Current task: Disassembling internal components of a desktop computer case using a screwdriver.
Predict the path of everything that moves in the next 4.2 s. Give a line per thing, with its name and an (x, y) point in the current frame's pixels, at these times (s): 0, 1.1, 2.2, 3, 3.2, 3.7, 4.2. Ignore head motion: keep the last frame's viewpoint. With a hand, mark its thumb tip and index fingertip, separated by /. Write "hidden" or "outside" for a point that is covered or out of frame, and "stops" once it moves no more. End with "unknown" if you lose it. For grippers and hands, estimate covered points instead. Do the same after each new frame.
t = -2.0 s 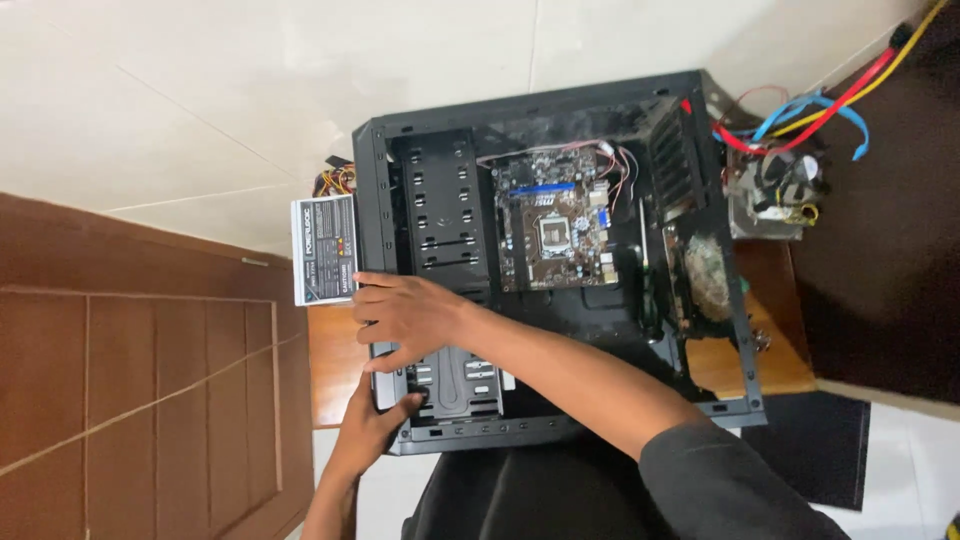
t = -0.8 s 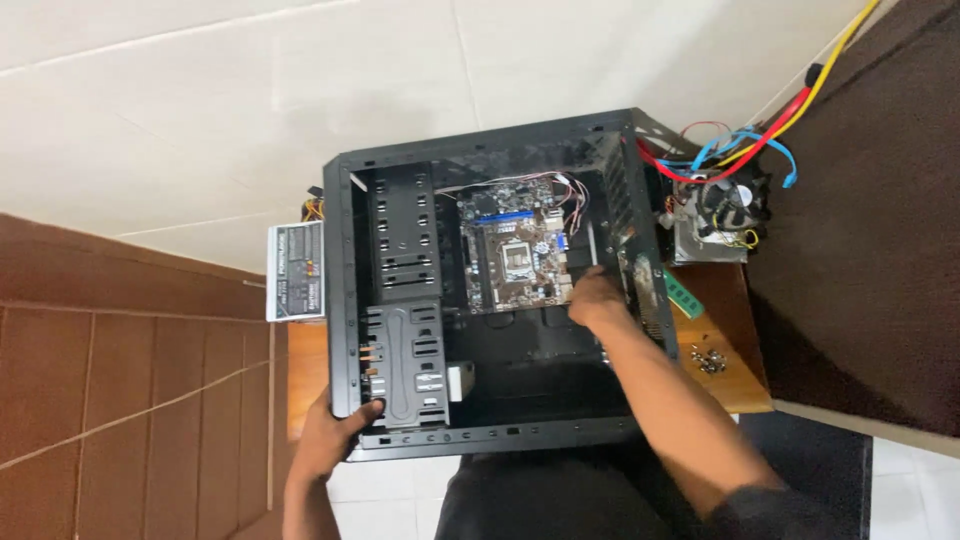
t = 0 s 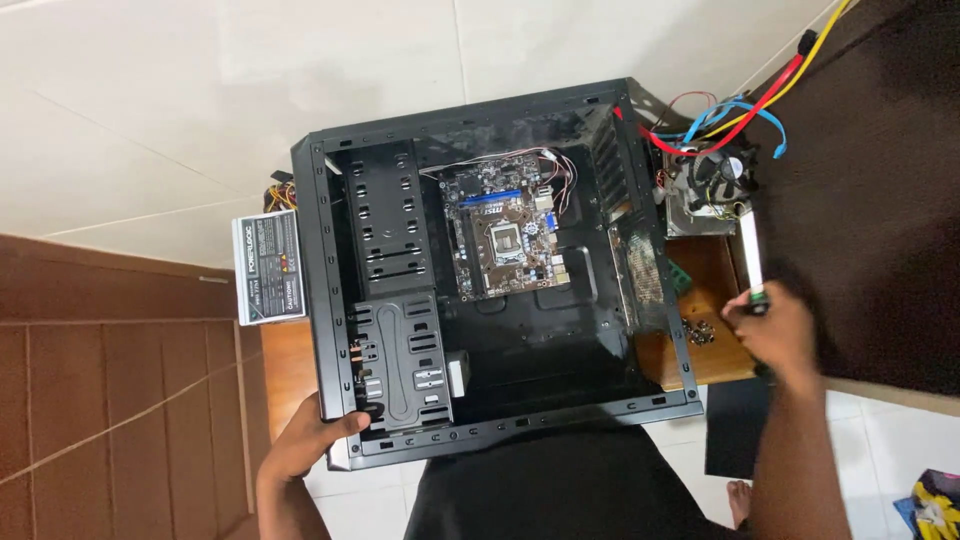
green-handled screwdriver: (756, 288) (705, 296) (604, 351) (586, 385) (585, 388) (550, 413) (570, 366)
small silver screw: hidden hidden (541, 379) (480, 365) (475, 370) (454, 371) (434, 358)
left hand: (369, 412)/(372, 395) (363, 413)/(366, 394) (527, 395)/(534, 380) (480, 377)/(484, 358) (479, 381)/(482, 362) (453, 374)/(466, 368) (429, 360)/(440, 357)
right hand: (726, 310)/(738, 307) (681, 322)/(706, 316) (570, 386)/(580, 369) (593, 407)/(572, 367) (586, 412)/(565, 373) (575, 427)/(555, 399) (638, 390)/(639, 346)

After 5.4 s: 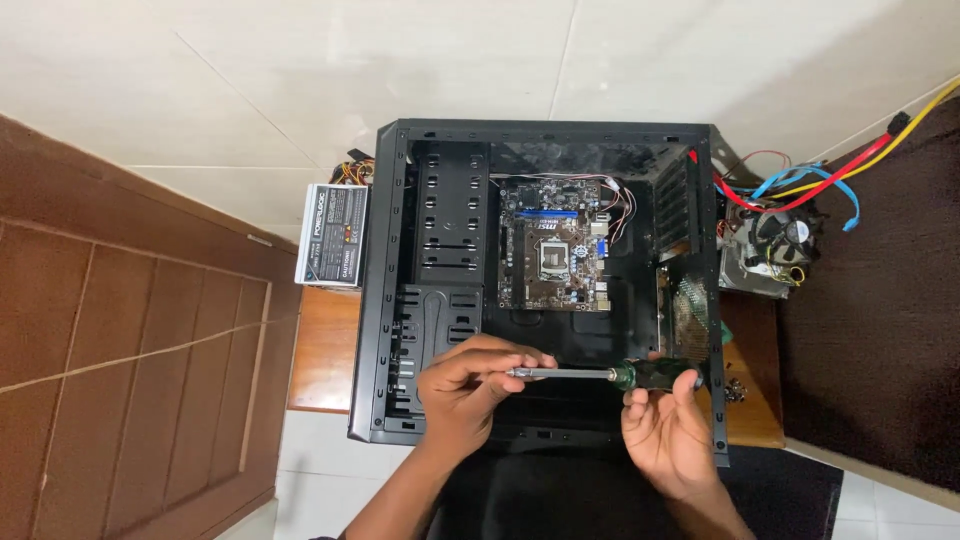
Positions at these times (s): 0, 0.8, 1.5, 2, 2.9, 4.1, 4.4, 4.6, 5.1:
green-handled screwdriver: (618, 375) (623, 333) (563, 352) (493, 373) (418, 350) (438, 325) (446, 330) (453, 322) (429, 368)
small silver screw: (511, 372) (494, 348) (455, 367) hidden hidden hidden hidden hidden hidden
left hand: (523, 378)/(524, 360) (405, 349)/(367, 343) (420, 363)/(375, 355) (420, 362)/(384, 358) (413, 366)/(387, 357) stops
right hand: (691, 374)/(656, 355) (688, 332)/(668, 322) (594, 357)/(617, 321) (502, 404)/(483, 345) (470, 375)/(391, 362) (443, 391)/(435, 342) (491, 356)/(417, 356) (446, 390)/(452, 344) (430, 410)/(439, 354)

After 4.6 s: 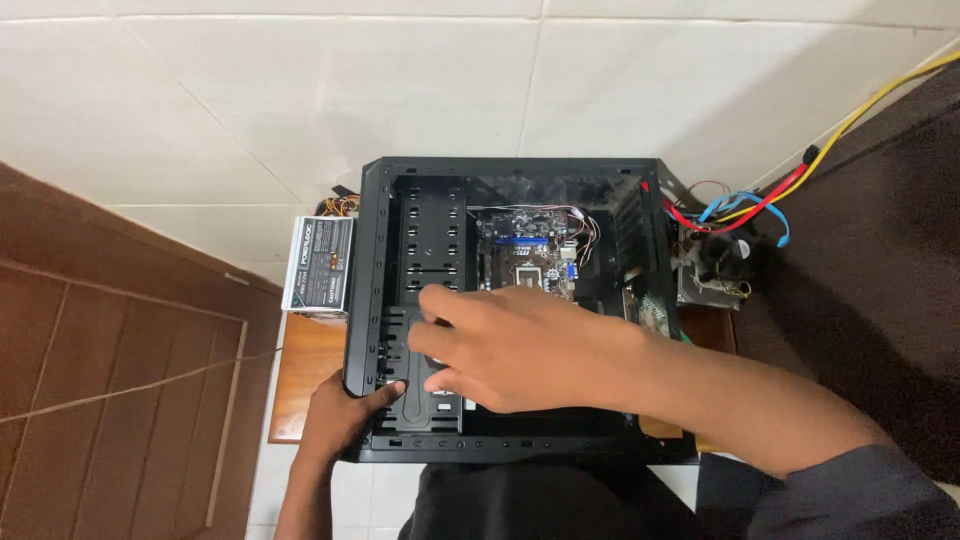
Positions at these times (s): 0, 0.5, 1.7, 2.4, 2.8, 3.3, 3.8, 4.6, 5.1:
green-handled screwdriver: (439, 330) (419, 372) (422, 351) (431, 374) (427, 375) (422, 382) (424, 383) (438, 397) (424, 382)
right hand: (435, 393)/(439, 350) (421, 410)/(428, 358) (430, 413)/(429, 364) (453, 400)/(434, 392) (469, 389)/(418, 392) (412, 426)/(437, 368) (412, 422)/(442, 368) (438, 431)/(440, 381) (413, 434)/(454, 373)

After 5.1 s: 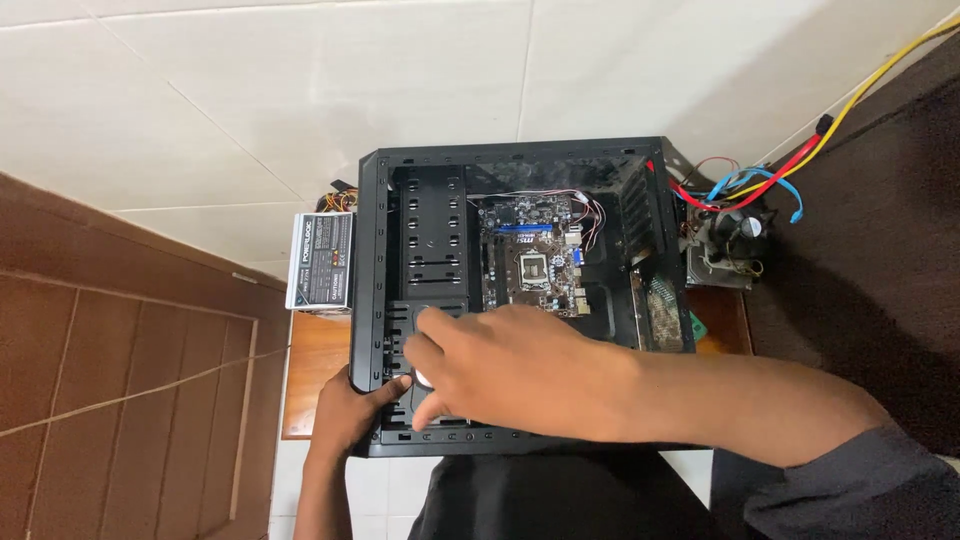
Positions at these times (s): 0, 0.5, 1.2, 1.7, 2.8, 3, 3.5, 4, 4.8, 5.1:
green-handled screwdriver: (425, 376) (428, 366) (430, 362) (430, 361) (434, 364) (436, 368) (435, 372) (436, 377) (492, 315) (684, 257)
right hand: (415, 429)/(454, 367) (443, 396)/(459, 359) (442, 407)/(424, 374) (425, 418)/(425, 371) (453, 395)/(424, 374) (469, 380)/(425, 379) (474, 385)/(406, 385) (477, 390)/(405, 389) (491, 353)/(497, 295) (753, 318)/(746, 256)

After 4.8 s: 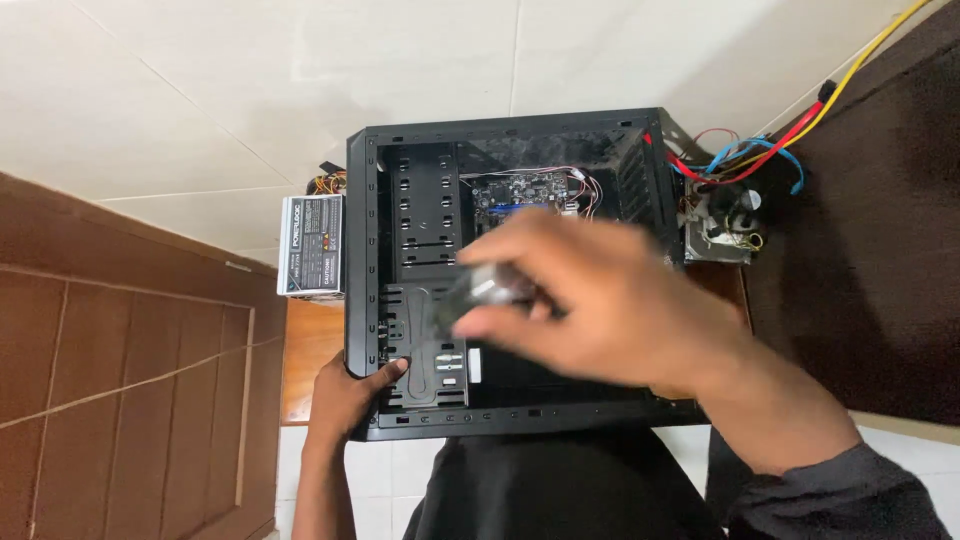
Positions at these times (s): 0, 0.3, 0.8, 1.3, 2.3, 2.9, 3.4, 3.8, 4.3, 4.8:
green-handled screwdriver: (477, 293) (677, 230) (767, 307) (693, 334) (657, 323) (599, 336) (577, 347) (581, 355) (582, 362) (579, 365)
small silver screw: hidden hidden hidden hidden (581, 353) (546, 374) (510, 349) (477, 326) (483, 337) (478, 336)
left hand: (401, 363)/(381, 358) (403, 361)/(381, 362) (400, 361)/(379, 357) (402, 362)/(379, 356) (501, 392)/(492, 363) (548, 383)/(550, 366) (487, 334)/(495, 333) (469, 324)/(482, 318) (479, 337)/(489, 328) (472, 339)/(486, 334)
right hand: (477, 331)/(482, 272) (748, 291)/(741, 228) (719, 331)/(733, 334) (685, 352)/(707, 349) (595, 349)/(626, 351) (553, 365)/(574, 372) (585, 367)/(576, 331) (590, 373)/(575, 335) (591, 378)/(575, 344) (587, 383)/(571, 350)

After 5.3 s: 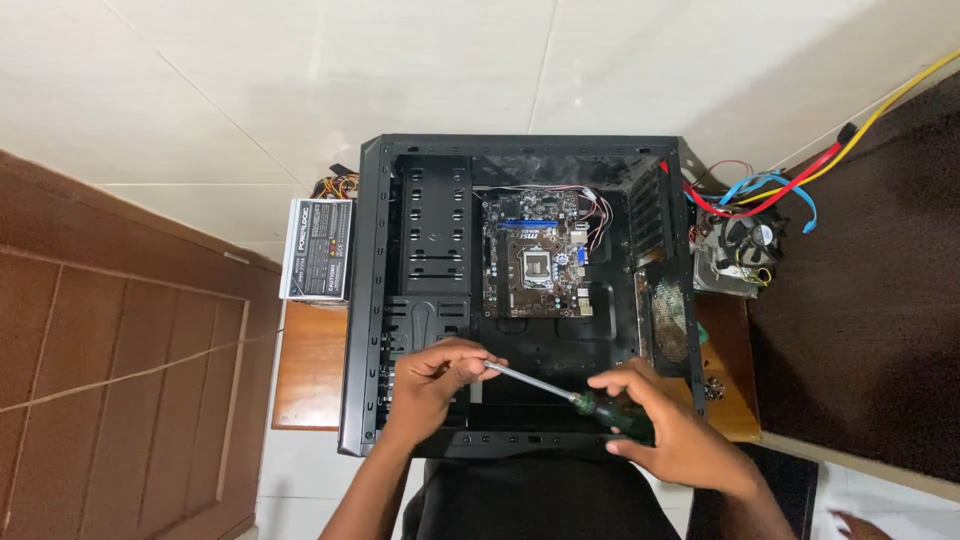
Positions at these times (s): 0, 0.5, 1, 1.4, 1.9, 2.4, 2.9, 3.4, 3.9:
green-handled screwdriver: (585, 402) (572, 377) (561, 365) (577, 368) (576, 369) (581, 367) (578, 367) (594, 357) (566, 354)
small silver screw: (485, 361) (449, 341) (445, 337) (465, 350) (471, 356) (477, 355) (472, 357) (470, 364) (456, 386)
left hand: (480, 366)/(490, 359) (440, 345)/(451, 337) (438, 344)/(451, 333) (461, 357)/(475, 342) (468, 366)/(483, 346) (480, 365)/(488, 348) (480, 371)/(485, 343) (388, 350)/(399, 323) (433, 379)/(445, 372)
right hand: (602, 443)/(588, 388) (640, 429)/(630, 381) (630, 380)/(599, 359) (649, 374)/(616, 357) (652, 369)/(612, 357) (652, 365)/(615, 351) (649, 363)/(610, 353) (666, 352)/(646, 346) (619, 344)/(619, 323)

